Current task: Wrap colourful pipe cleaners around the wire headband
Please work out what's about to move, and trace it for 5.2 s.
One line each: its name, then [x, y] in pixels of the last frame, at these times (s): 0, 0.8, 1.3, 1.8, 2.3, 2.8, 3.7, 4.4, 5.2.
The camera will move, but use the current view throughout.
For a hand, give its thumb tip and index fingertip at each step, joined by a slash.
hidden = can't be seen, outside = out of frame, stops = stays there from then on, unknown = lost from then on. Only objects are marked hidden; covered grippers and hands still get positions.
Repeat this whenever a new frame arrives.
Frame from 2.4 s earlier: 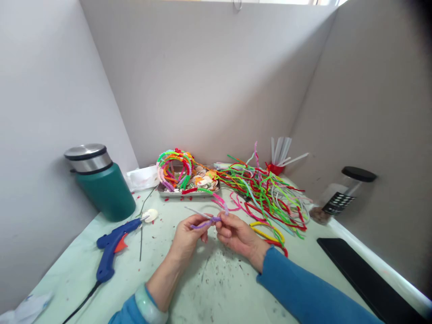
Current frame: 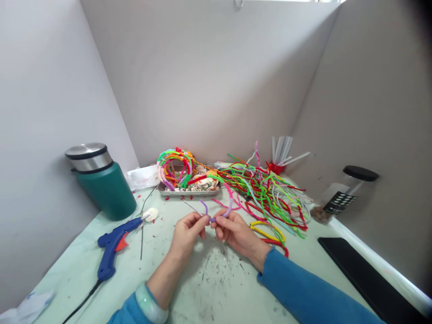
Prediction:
wire headband with coloured wrapping: [225, 184] [225, 189] [226, 188] [225, 189] [215, 198] [212, 201] [221, 193] [227, 189] [222, 195]
purple pipe cleaner: [209, 217] [212, 217] [211, 218] [210, 219] [214, 223] [215, 224] [212, 220] [210, 220] [213, 218]
left hand: [209, 217]/[208, 225] [208, 218]/[210, 212] [209, 216]/[207, 228] [209, 217]/[208, 227] [213, 225]/[215, 220] [214, 224]/[215, 221] [214, 223]/[213, 218] [205, 215]/[203, 202] [213, 220]/[212, 226]

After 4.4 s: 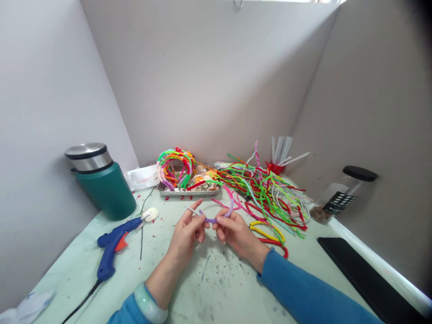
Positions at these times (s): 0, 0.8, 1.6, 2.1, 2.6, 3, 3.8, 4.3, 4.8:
wire headband with coloured wrapping: [227, 189] [222, 195] [223, 192] [221, 193] [224, 190] [217, 195] [231, 185] [216, 198] [213, 198]
left hand: [205, 215]/[203, 202] [212, 220]/[212, 226] [210, 218]/[213, 215] [210, 219]/[210, 221] [208, 218]/[207, 204] [211, 221]/[213, 216] [209, 217]/[207, 217] [212, 223]/[214, 215] [213, 224]/[214, 222]

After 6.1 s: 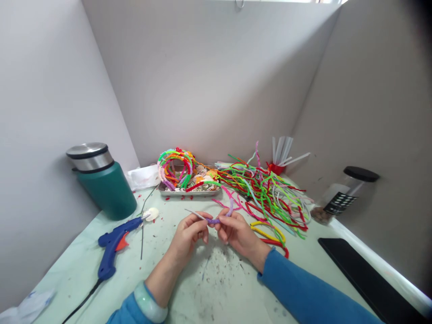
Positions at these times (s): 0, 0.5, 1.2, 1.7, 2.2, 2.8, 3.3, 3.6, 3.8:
wire headband with coloured wrapping: [225, 190] [222, 193] [225, 190] [225, 190] [229, 191] [215, 189] [213, 191] [215, 191] [215, 200]
left hand: [208, 221]/[211, 219] [210, 220]/[212, 217] [210, 219]/[209, 216] [210, 217]/[206, 222] [203, 212]/[195, 201] [213, 226]/[216, 226] [215, 226]/[216, 233] stops
right hand: [220, 218]/[221, 220] [222, 217]/[222, 219] [223, 215]/[224, 218] [221, 217]/[222, 219] [222, 213]/[223, 215] [219, 214]/[220, 218] [220, 213]/[221, 217] [221, 210]/[221, 215] [238, 200]/[238, 203]

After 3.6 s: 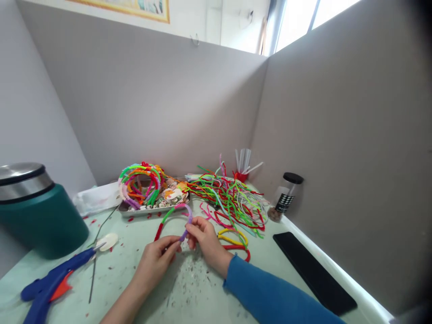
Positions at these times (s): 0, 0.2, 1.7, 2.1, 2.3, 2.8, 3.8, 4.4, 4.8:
wire headband with coloured wrapping: [181, 206] [181, 215] [181, 219] [192, 200] [192, 201] [184, 205] [185, 207] [182, 211] [181, 214]
purple pipe cleaner: [184, 235] [186, 239] [182, 233] [189, 227] [191, 225] [184, 235] stops
light blue pipe cleaner: hidden hidden [172, 286] [144, 287] [146, 293] [154, 296] stops
left hand: [181, 243]/[184, 247] [181, 244]/[184, 249] [165, 231]/[172, 234] [158, 227]/[167, 223] [158, 226]/[168, 227] [178, 237]/[180, 235] [176, 236]/[177, 230] [179, 240]/[179, 235] [178, 238]/[179, 235]
right hand: [187, 225]/[187, 229] [205, 212]/[205, 214] [186, 225]/[183, 233] [192, 220]/[192, 227] [195, 219]/[195, 225] [190, 228]/[186, 233] [189, 229]/[187, 233] [188, 231]/[187, 236] [187, 232]/[186, 235]

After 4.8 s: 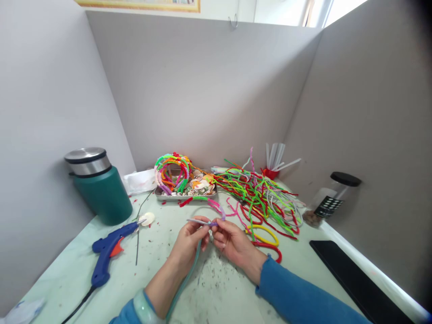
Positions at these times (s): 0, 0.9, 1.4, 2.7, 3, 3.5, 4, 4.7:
wire headband with coloured wrapping: [212, 202] [215, 198] [217, 198] [215, 200] [216, 197] [217, 194] stops
light blue pipe cleaner: [189, 273] [193, 274] [192, 273] [194, 275] [195, 275] [194, 276] [190, 278] [187, 284]
left hand: [210, 225]/[210, 222] [210, 221]/[210, 226] [212, 225]/[211, 224] [210, 221]/[209, 224] [211, 220]/[207, 226] [211, 221]/[207, 226] [211, 222]/[210, 229] [213, 224]/[211, 240]

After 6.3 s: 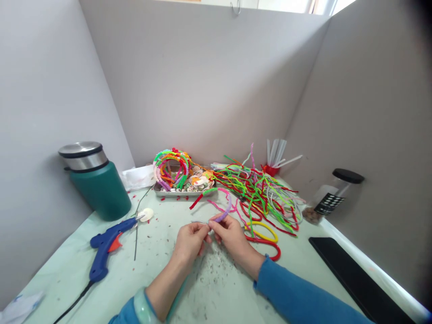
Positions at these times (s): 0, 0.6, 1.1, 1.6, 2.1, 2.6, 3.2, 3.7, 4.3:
wire headband with coloured wrapping: [223, 191] [223, 189] [221, 198] [210, 204] [212, 207] [216, 204] [216, 204] [219, 180] [222, 199]
light blue pipe cleaner: [184, 283] [200, 247] [209, 223] [173, 273] [213, 224] [204, 241] [200, 244] [196, 242] [204, 223]
left hand: [211, 224]/[211, 235] [204, 228]/[207, 229] [205, 223]/[208, 223] [211, 226]/[212, 231] [208, 225]/[213, 224] [212, 222]/[214, 216] [207, 217]/[209, 223] [207, 218]/[207, 229] [206, 219]/[206, 231]
right hand: [210, 222]/[211, 223] [212, 222]/[211, 224] [211, 222]/[213, 227] [215, 224]/[215, 228] [218, 218]/[219, 224] [218, 217]/[217, 218] [221, 212]/[222, 222] [216, 217]/[217, 218] [211, 225]/[207, 221]

